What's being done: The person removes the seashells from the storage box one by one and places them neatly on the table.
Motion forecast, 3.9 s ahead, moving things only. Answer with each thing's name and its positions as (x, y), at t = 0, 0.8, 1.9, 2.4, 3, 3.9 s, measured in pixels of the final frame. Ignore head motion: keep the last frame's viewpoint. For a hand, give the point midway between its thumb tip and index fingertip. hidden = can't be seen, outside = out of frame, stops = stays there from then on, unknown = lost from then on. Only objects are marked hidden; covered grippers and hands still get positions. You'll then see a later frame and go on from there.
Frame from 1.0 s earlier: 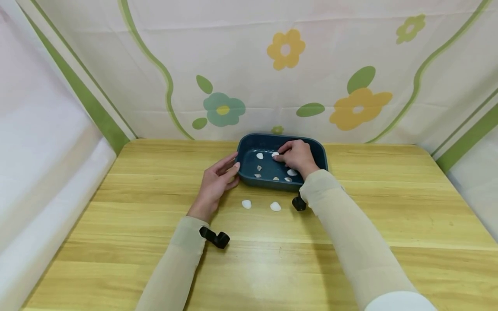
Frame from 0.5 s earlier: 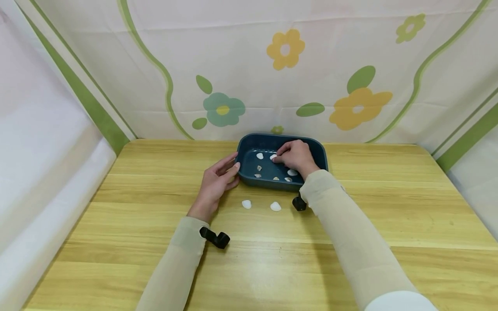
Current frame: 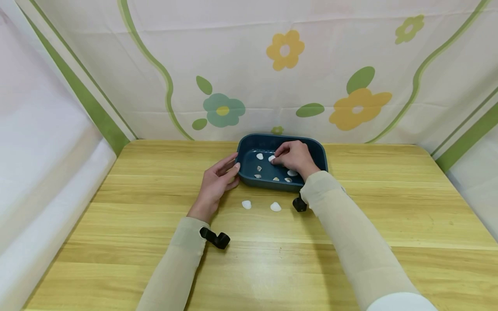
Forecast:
white seashell: (272, 159) (271, 159) (268, 153) (269, 149) (271, 144) (281, 148)
right hand: (274, 159) (272, 159) (270, 152) (270, 147) (273, 143) (282, 145)

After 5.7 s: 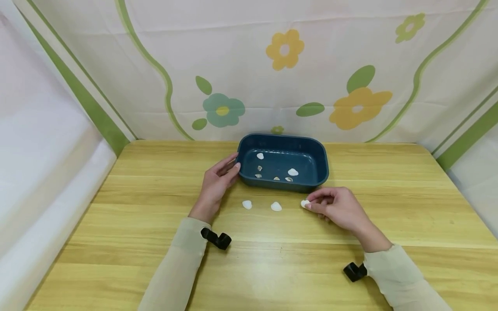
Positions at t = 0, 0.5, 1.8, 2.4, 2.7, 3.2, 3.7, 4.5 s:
right hand: (308, 205) (308, 205) (307, 206) (314, 198) (326, 195) (329, 192) (312, 173) (286, 161)

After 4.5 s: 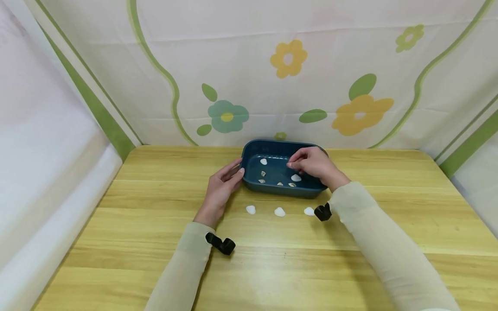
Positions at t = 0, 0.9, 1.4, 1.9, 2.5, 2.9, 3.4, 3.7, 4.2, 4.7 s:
white seashell: (296, 178) (290, 180) (286, 178) (284, 178) (282, 176) (281, 163) (284, 159) (285, 156) (283, 164) (274, 183)
right hand: (290, 165) (288, 178) (287, 179) (286, 177) (282, 175) (282, 162) (284, 156) (285, 153) (284, 162) (276, 180)

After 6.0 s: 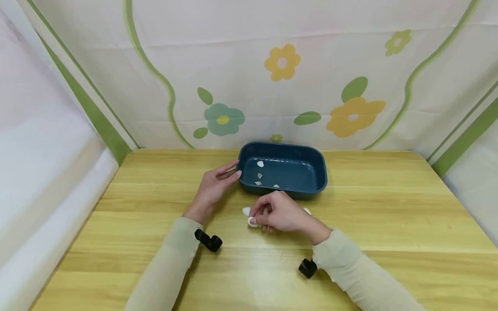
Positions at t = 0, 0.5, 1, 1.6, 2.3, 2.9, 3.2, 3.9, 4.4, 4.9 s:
white seashell: (253, 222) (252, 223) (251, 227) (247, 234) stops
right hand: (250, 223) (249, 225) (249, 229) (243, 236) (242, 235) (243, 236) (242, 235) (255, 209) (277, 187) (283, 183)

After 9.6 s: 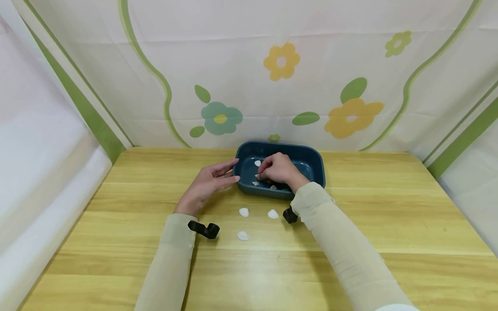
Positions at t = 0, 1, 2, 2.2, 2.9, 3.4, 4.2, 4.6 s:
small beige seashell: (257, 176) (257, 175) (253, 165) (254, 159) (258, 166) (259, 191) (273, 232) (275, 235)
right hand: (258, 176) (257, 176) (254, 166) (255, 160) (258, 167) (260, 193) (273, 235) (277, 239)

